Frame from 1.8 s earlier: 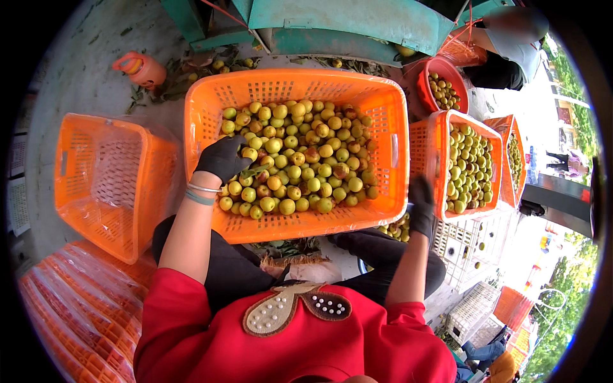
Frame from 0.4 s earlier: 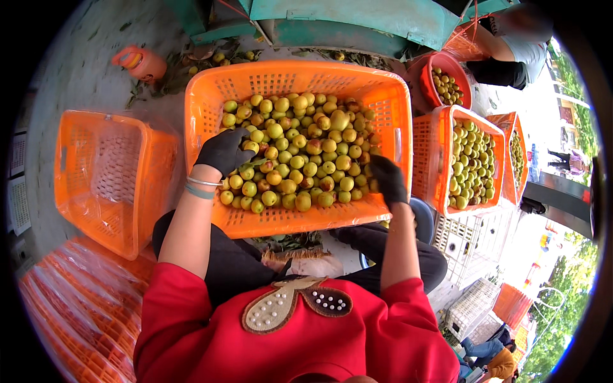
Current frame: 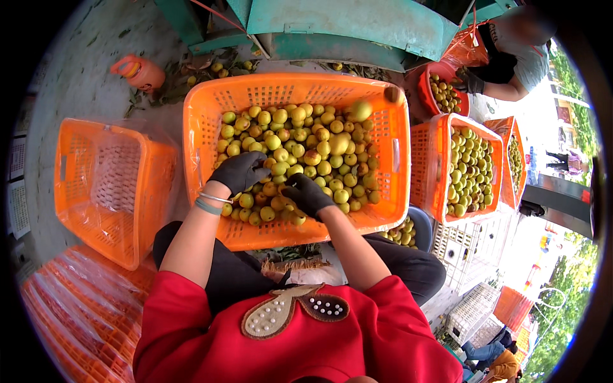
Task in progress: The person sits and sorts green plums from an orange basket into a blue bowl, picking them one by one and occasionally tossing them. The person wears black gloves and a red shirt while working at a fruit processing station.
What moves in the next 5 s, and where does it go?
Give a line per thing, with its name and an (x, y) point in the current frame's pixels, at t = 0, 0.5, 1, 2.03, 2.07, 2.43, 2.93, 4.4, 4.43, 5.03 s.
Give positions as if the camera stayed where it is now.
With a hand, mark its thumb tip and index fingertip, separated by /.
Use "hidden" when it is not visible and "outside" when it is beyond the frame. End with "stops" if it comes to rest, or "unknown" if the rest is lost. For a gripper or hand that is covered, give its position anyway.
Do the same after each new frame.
yellow-green plum: hidden (245, 153) (243, 159) (240, 173) (250, 176) (280, 183) (378, 232) hidden hidden hidden
red-blushed plum: hidden hidden hidden (318, 181) (319, 180) (336, 188) (406, 213) hidden hidden hidden
red and yellow plum: hidden hidden hidden hidden hidden (337, 209) (408, 226) hidden hidden hidden
left hand: (267, 170)/(261, 157) (249, 135)/(256, 132) (285, 118)/(294, 103) (260, 180)/(251, 184) (266, 185)/(255, 188) (290, 199)/(284, 183) (395, 212)/(403, 214) (281, 223)/(280, 217) (282, 223)/(285, 212) (241, 145)/(232, 136)
right hand: (285, 190)/(291, 181) (302, 160)/(305, 147) (276, 218)/(278, 209) (316, 189)/(321, 174) (316, 188)/(322, 172) (348, 178)/(326, 179) (415, 206)/(407, 204) (312, 160)/(310, 151) (313, 155)/(309, 145) (316, 199)/(314, 193)

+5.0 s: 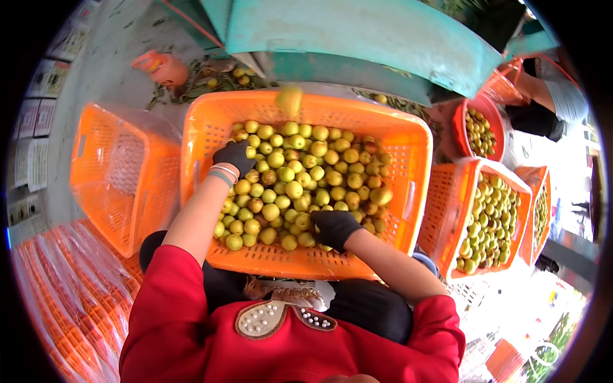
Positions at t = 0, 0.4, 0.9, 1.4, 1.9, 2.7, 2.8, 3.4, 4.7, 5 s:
green plum: (250, 152) (247, 163) (231, 176) (210, 157) hidden hidden hidden hidden hidden hidden
yellow plum: hidden hidden (229, 200) (218, 182) hidden hidden hidden hidden hidden hidden
left hand: (251, 158)/(245, 146) (252, 174)/(249, 155) (235, 179)/(241, 166) (231, 157)/(229, 149) (290, 177)/(284, 160) (404, 301)/(407, 290) (393, 293)/(395, 287) (339, 206)/(344, 191) (241, 208)/(243, 194) (245, 208)/(248, 193)
right hand: (316, 231)/(316, 223) (371, 191)/(367, 185) (343, 188)/(335, 180) (334, 162)/(326, 153) (330, 217)/(338, 207) (408, 286)/(414, 284) (400, 286)/(411, 284) (399, 266)/(399, 262) (452, 309)/(455, 300) (409, 292)/(414, 287)

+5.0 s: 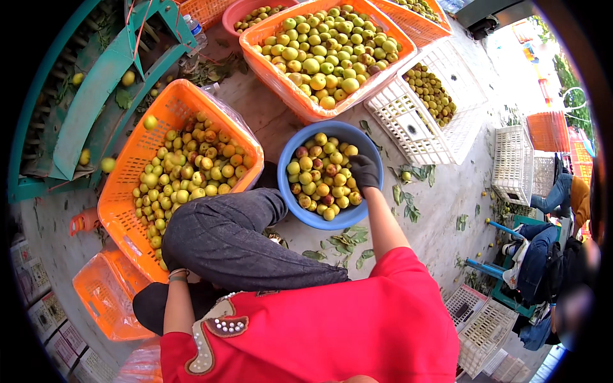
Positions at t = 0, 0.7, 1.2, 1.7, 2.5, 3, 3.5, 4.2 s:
yellow-green plum: hidden hidden hidden hidden (176, 240) (176, 240) (177, 240) (155, 245)
left hand: (181, 239)/(175, 230) (180, 241)/(174, 233) (179, 244)/(173, 236) (180, 242)/(174, 235) (182, 234)/(177, 234) (182, 234)/(180, 234) (182, 235)/(179, 235) (163, 240)/(151, 236)
right hand: (348, 161)/(351, 153) (338, 149)/(343, 139) (310, 199)/(309, 187) (356, 182)/(370, 168) (310, 206)/(323, 196) (335, 207)/(340, 196) (340, 194)/(344, 187) (249, 182)/(232, 153)

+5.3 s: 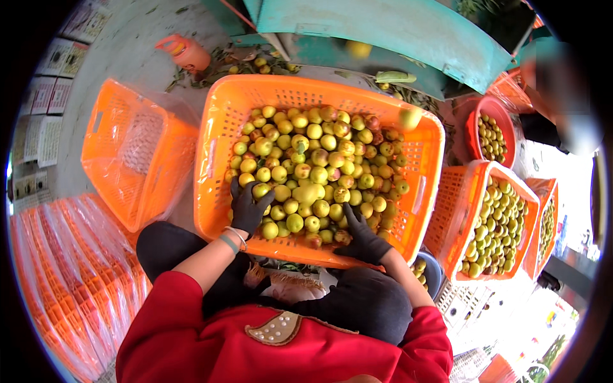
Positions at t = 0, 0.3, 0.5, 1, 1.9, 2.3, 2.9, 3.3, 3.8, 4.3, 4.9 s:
yellow-green plum: (261, 191) (298, 131) (276, 135) hidden hidden hidden hidden hidden hidden hidden hidden
left hand: (271, 194)/(256, 183) (308, 137)/(300, 127) (282, 136)/(282, 132) (264, 186)/(270, 187) (272, 183)/(277, 180) (286, 194)/(288, 191) (285, 193)/(287, 189) (284, 198)/(285, 191) (278, 196)/(280, 192) (346, 175)/(345, 170) (136, 232)/(130, 220)
right hand: (336, 253)/(347, 202) (343, 243)/(340, 205) (387, 189)/(385, 178) (371, 192)/(367, 187) (385, 216)/(389, 202) (483, 237)/(487, 229) (363, 151)/(369, 144) (360, 172)/(364, 164) (386, 155)/(385, 148) (478, 242)/(481, 231) (372, 214)/(375, 188)

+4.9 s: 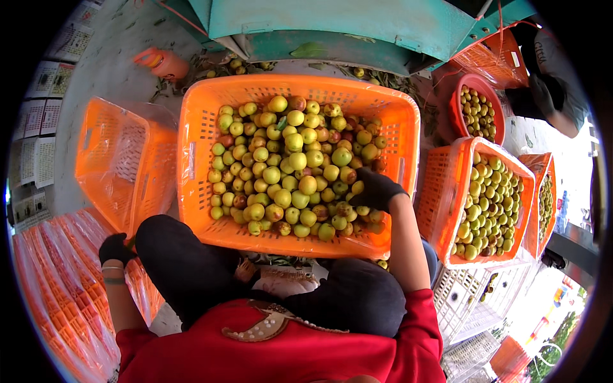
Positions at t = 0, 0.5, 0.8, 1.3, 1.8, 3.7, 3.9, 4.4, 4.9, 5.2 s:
dark red plum: hidden (331, 202) (334, 196) (347, 198) (365, 192) hidden hidden hidden hidden hidden
small yellow plum: hidden hidden hidden hidden hidden (273, 222) (264, 203) hidden hidden hidden
left hand: (133, 239)/(127, 227) (264, 236)/(260, 199) (259, 207)/(261, 178) (248, 185)/(244, 166) (250, 189)/(247, 168) (280, 232)/(274, 216) (268, 218)/(263, 196) (228, 183)/(223, 160) (248, 159)/(242, 146) (266, 137)/(259, 131)
right hand: (353, 201)/(355, 176) (330, 215)/(334, 193) (335, 210)/(335, 189) (342, 209)/(340, 185) (359, 203)/(360, 184) (320, 198)/(333, 170) (309, 169)/(304, 167) (337, 199)/(336, 190) (461, 237)/(467, 225) (349, 223)/(358, 189)

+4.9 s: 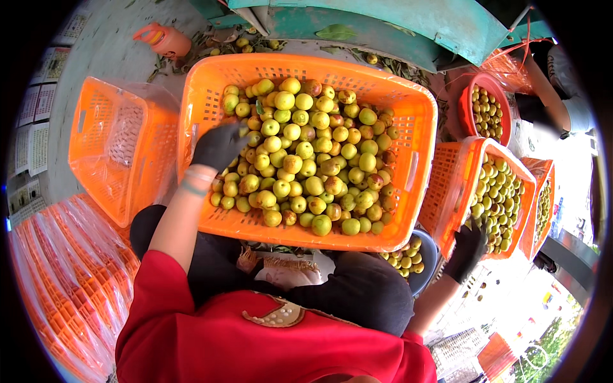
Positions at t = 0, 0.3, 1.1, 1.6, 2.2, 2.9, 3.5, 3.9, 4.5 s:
large green plum: hidden hidden hidden (215, 154) (276, 186) hidden hidden hidden hidden
left hand: (251, 143)/(244, 129) (271, 119)/(263, 113) (170, 187)/(173, 189) (225, 165)/(225, 144) (287, 201)/(280, 168) (151, 132)/(135, 130) (170, 107)/(172, 103) (187, 106)/(168, 99) (288, 222)/(277, 185)
right hand: (464, 233)/(470, 221) (356, 213)/(366, 179) (368, 229)/(378, 192) (333, 184)/(361, 143) (319, 199)/(307, 183) (423, 201)/(430, 191) (445, 209)/(453, 214) (448, 206)/(452, 208) (449, 195)/(454, 196)

